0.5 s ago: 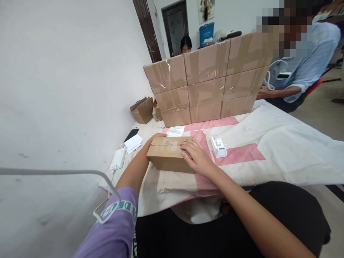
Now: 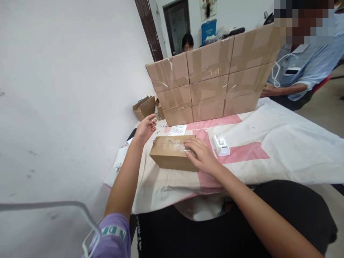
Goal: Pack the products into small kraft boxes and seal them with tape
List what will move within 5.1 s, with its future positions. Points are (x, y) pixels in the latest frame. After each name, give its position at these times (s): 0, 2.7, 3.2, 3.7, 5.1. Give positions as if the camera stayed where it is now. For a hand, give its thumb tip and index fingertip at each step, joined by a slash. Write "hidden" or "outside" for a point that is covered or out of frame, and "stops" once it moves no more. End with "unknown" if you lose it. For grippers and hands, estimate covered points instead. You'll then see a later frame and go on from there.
right hand: (186, 152)/(183, 148) (199, 152)/(199, 152) (194, 155)/(196, 155) (192, 156)/(196, 157) (188, 164)/(188, 156)

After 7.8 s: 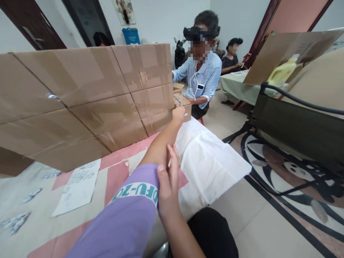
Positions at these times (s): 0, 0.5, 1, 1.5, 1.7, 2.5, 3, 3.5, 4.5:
kraft box with notched flaps: (12, 162) (12, 162) (12, 162) (12, 162) (12, 162) (12, 162) (27, 165) (16, 164) outside
green cylindrical canister: hidden hidden outside outside outside outside outside outside (116, 210)
left hand: (184, 111)/(181, 107) (192, 139)/(198, 127) unknown
right hand: (160, 164)/(169, 146) outside/(53, 220) unknown

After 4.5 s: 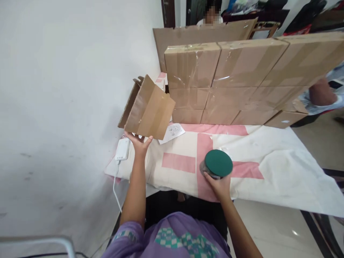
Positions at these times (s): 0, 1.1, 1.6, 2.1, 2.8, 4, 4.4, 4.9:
kraft box with notched flaps: (147, 110) (190, 169) (179, 167) (190, 175) (203, 171) (200, 168) (194, 164) (193, 166)
green cylindrical canister: (216, 165) (267, 160) (207, 167) (199, 159) (191, 165) (188, 158) stops
left hand: (153, 137)/(128, 125) (172, 180)/(170, 161) (177, 190)/(183, 170) (179, 190)/(185, 166) (172, 179)/(180, 159) (179, 177)/(176, 154) (180, 167)/(171, 143) (176, 171)/(179, 157)
right hand: (206, 172)/(222, 162) (260, 169)/(265, 147) (197, 187)/(204, 170) (205, 173)/(207, 146) (203, 168)/(196, 162) (233, 163)/(230, 157) (215, 173)/(216, 156) (223, 171)/(211, 163)

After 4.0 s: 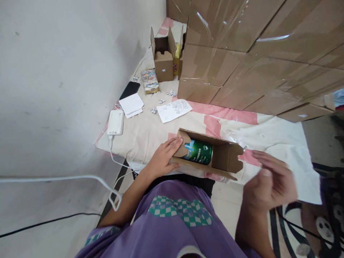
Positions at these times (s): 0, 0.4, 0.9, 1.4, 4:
kraft box with notched flaps: (207, 156) (201, 151) (199, 154) (196, 149) (196, 149)
left hand: (183, 163)/(183, 139) (186, 154)/(180, 127) (182, 158)/(188, 145) (189, 160)/(192, 146) (183, 194)/(182, 191)
right hand: (259, 165)/(257, 157) (224, 164)/(229, 147) (235, 165)/(220, 152) (216, 159)/(212, 150) (219, 170)/(219, 161)

